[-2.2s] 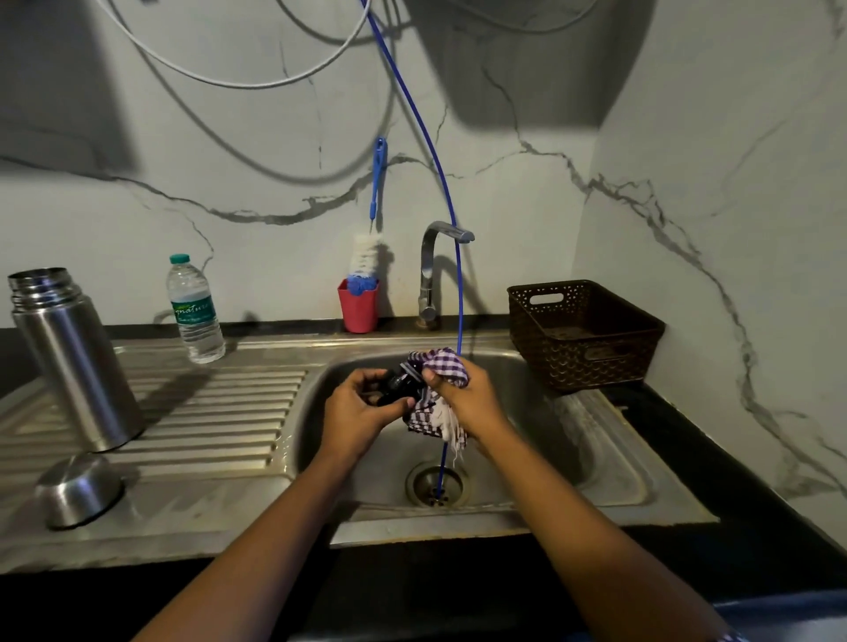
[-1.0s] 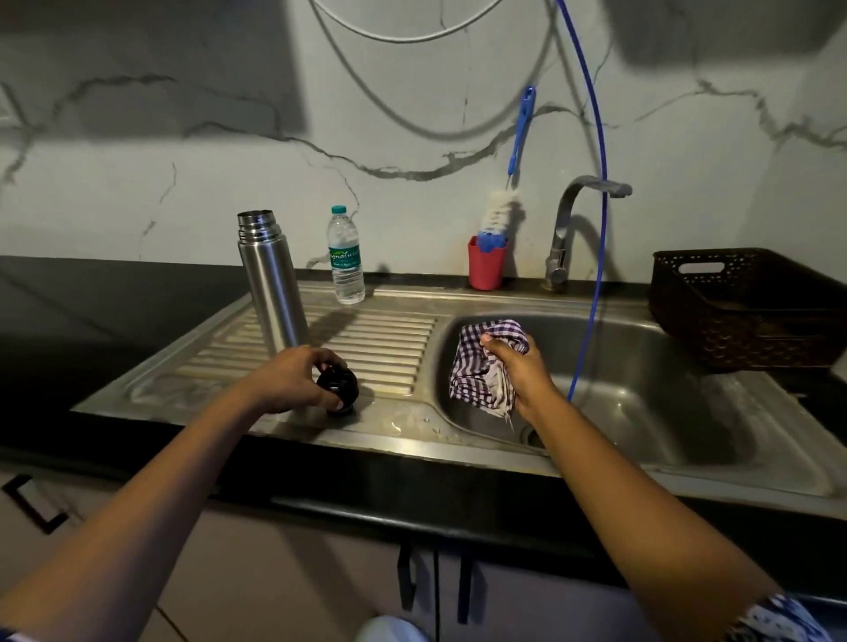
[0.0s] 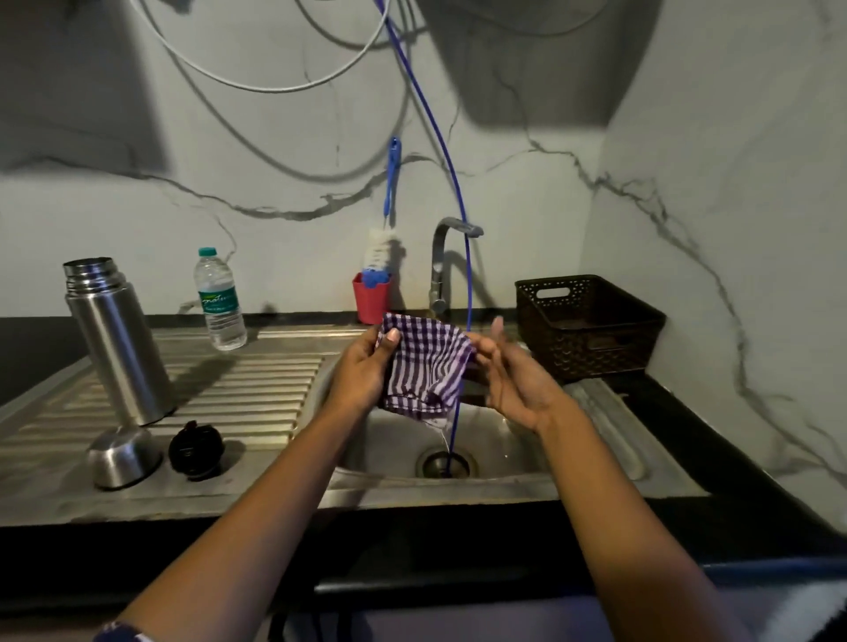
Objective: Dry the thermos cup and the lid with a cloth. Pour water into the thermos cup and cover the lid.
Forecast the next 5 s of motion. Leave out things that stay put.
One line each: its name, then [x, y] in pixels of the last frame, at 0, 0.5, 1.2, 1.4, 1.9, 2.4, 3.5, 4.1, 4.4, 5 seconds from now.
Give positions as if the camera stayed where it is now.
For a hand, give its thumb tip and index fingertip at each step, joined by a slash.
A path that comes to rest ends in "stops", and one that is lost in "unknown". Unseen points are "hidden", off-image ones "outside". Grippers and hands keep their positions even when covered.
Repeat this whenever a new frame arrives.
purple checkered cloth: [425, 367] [452, 368] [555, 314] [607, 270] [590, 299] [586, 325] stops
clear plastic water bottle with green label: [220, 300] [220, 300] [220, 300] [220, 300] [220, 300] [220, 300] [220, 300] [220, 300] [222, 299] [325, 330]
teal bottle cap: [206, 252] [206, 252] [206, 252] [206, 252] [206, 252] [206, 252] [206, 252] [206, 252] [212, 252] [312, 258]
left hand: [396, 330]/[408, 328] [420, 319]/[424, 316] [448, 306]/[448, 318] [515, 299]/[512, 307] [554, 328]/[553, 313] [556, 319]/[553, 308] [67, 413]/[68, 394] [108, 425]/[108, 406] [107, 424]/[106, 407] [76, 428]/[94, 392]
right hand: [482, 320]/[444, 338] [450, 360]/[468, 352] [566, 295]/[572, 284] [613, 245]/[619, 236] [586, 283]/[591, 291] [597, 296]/[601, 289] [289, 379]/[283, 372] [195, 316]/[242, 286] [196, 307]/[229, 288] [298, 345]/[314, 307]

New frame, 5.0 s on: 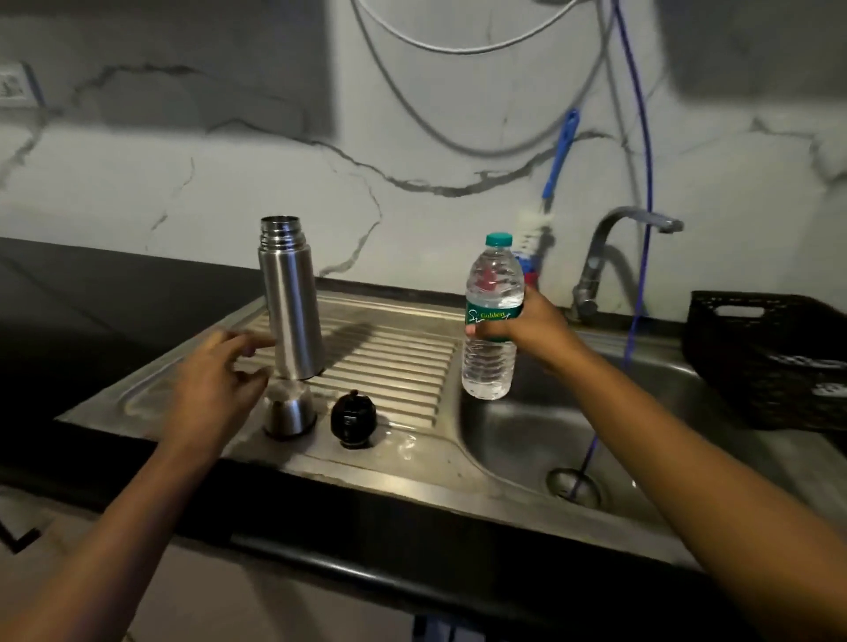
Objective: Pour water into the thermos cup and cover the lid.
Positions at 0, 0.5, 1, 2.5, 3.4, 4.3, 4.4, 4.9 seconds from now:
clear plastic water bottle with green label: [492, 319] [601, 351] [587, 368] [524, 338] [288, 359] [456, 323] [448, 316] [415, 324]
teal bottle cap: [499, 240] [622, 270] [622, 291] [607, 281] [401, 452] stops
left hand: [261, 377]/[280, 346] [587, 423]/[559, 331] [606, 401]/[579, 347] [556, 371]/[521, 318] [345, 400]/[291, 339] [475, 364]/[430, 302] [419, 323]/[384, 282] [324, 289]/[258, 255]
right hand: [466, 332]/[482, 292] [575, 363]/[594, 321] [621, 287]/[621, 301] [607, 289]/[599, 265] [413, 442]/[401, 406] [436, 270]/[458, 241] [430, 263]/[454, 236] [390, 280]/[411, 256]

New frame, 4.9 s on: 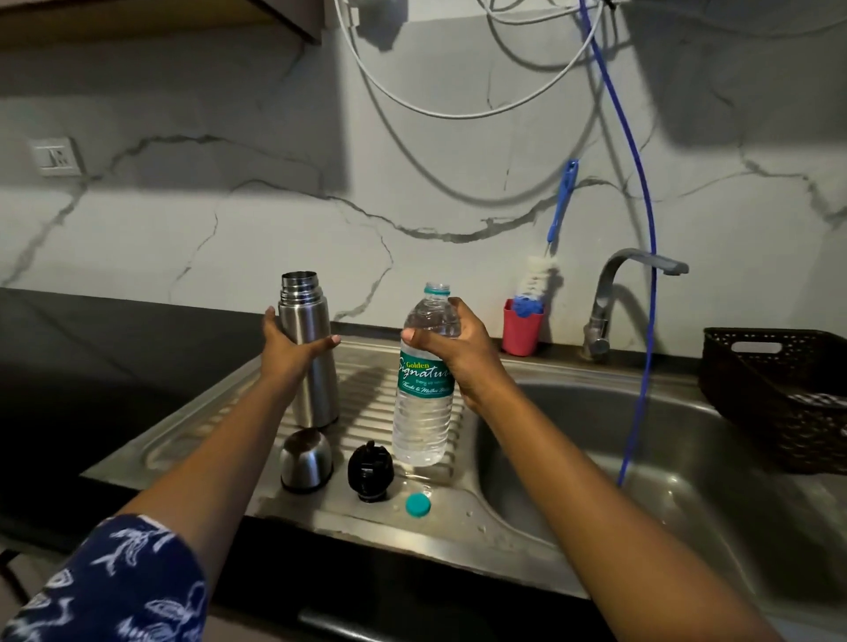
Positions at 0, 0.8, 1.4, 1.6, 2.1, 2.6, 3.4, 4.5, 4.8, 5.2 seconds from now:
clear plastic water bottle with green label: [427, 375] [650, 362] [711, 422] [719, 402] [723, 391] [725, 380] [719, 372] [720, 364] stops
stainless steel thermos flask: [308, 349] [532, 362] [587, 442] [587, 444] stops
left hand: [339, 338]/[276, 308] [581, 365]/[529, 323] [631, 454]/[591, 400] [630, 454]/[592, 401] [625, 455]/[589, 403] [623, 453]/[585, 400] [621, 453]/[580, 400] [621, 456]/[583, 407] stops
right hand: [403, 333]/[422, 309] [619, 310]/[648, 274] [648, 407]/[651, 348] [653, 408]/[641, 343] [654, 403]/[633, 343] [659, 400]/[625, 338] [658, 395]/[617, 337] [664, 390]/[618, 339] stops

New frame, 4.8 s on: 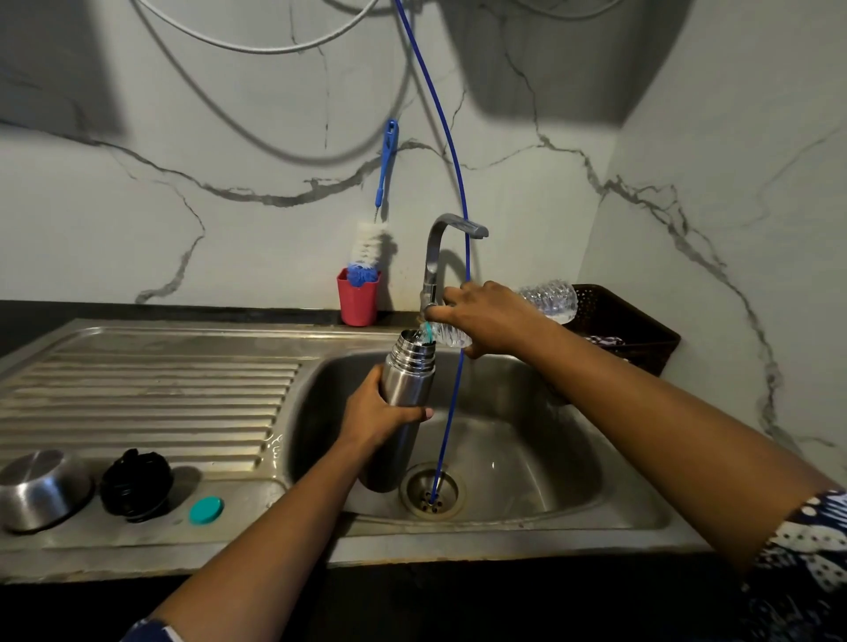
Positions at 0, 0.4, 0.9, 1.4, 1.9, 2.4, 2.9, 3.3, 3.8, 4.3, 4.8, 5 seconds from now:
clear plastic water bottle with green label: [506, 316] [503, 316] [501, 310] [498, 306] [494, 299] [490, 290] [484, 283] [475, 273] [459, 264] [426, 254] [432, 253] [437, 253]
right hand: [467, 346]/[425, 303] [468, 346]/[425, 303] [470, 343]/[425, 303] [471, 343]/[425, 304] [471, 336]/[425, 294] [465, 330]/[418, 294] [463, 328]/[413, 296] [453, 317]/[406, 298] [439, 311]/[400, 299] [440, 305]/[395, 300] [438, 294]/[395, 287] [440, 293]/[399, 286]

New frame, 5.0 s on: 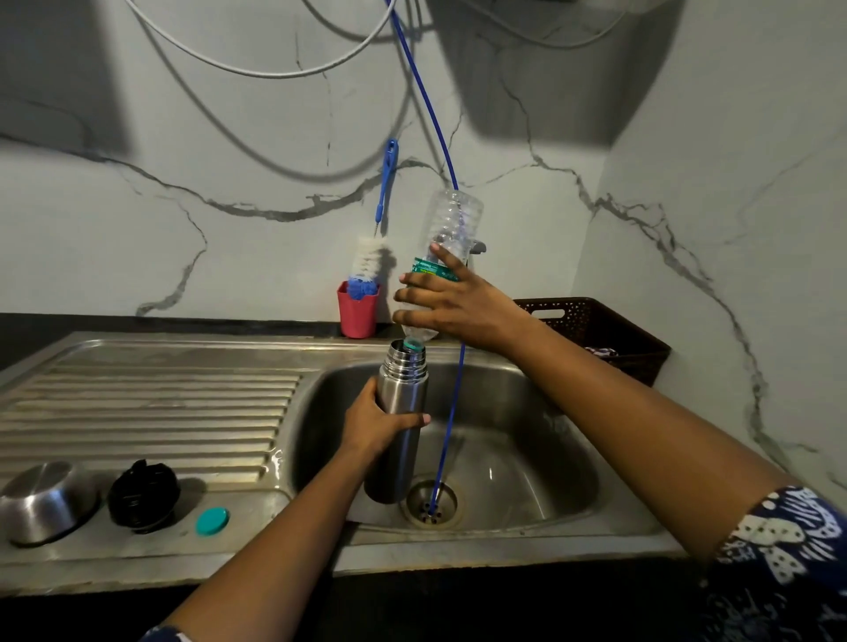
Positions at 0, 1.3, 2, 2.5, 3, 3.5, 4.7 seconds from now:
clear plastic water bottle with green label: [438, 269] [362, 355] [268, 389] [259, 391] [169, 401] [36, 465] [59, 466]
teal bottle cap: [212, 522] [212, 522] [212, 522] [212, 522] [212, 522] [212, 522] [222, 360]
stainless steel thermos flask: [396, 421] [233, 323] [95, 357] [78, 360] [65, 356] stops
left hand: [430, 419]/[397, 380] [278, 312]/[232, 280] [139, 337]/[82, 315] [131, 343]/[66, 318] [165, 445]/[150, 351] [98, 525]/[89, 433] [102, 534]/[131, 434]
right hand: [440, 307]/[401, 300] [342, 320]/[372, 290] [275, 358]/[308, 324] [273, 359]/[302, 327] [237, 337]/[256, 317] [195, 480]/[207, 457] [252, 369]/[228, 323]

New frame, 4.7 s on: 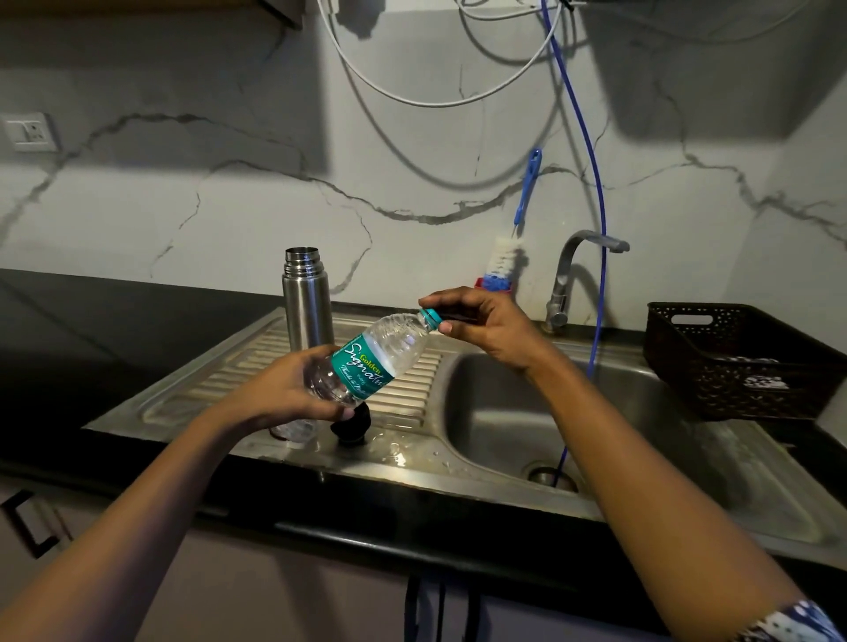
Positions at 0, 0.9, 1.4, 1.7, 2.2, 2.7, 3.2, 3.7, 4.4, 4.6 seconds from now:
black thermos stopper lid: [351, 424] [351, 424] [351, 424] [351, 424] [351, 424] [351, 424] [351, 424] [351, 424] [368, 390] [385, 369]
clear plastic water bottle with green label: [369, 361] [385, 356] [388, 303] [398, 290] [371, 296] [360, 292] stops
teal bottle cap: [431, 318] [424, 259] [420, 225] [409, 233] [369, 251] [359, 249] stops
left hand: [355, 424]/[357, 368] [385, 412]/[375, 359] [363, 343]/[333, 297] [255, 354]/[245, 338] [280, 379]/[273, 365] [280, 379]/[271, 364] [281, 380]/[271, 366] [263, 374]/[254, 375] [332, 318]/[298, 297] [338, 320]/[304, 294]
right hand: [442, 330]/[427, 295] [429, 272]/[445, 321] [384, 300]/[400, 279] [389, 286]/[413, 273] [363, 312]/[385, 294] [351, 312]/[372, 295] [364, 315]/[400, 286] [348, 413]/[335, 380] [358, 408]/[354, 369] [374, 384]/[373, 348]

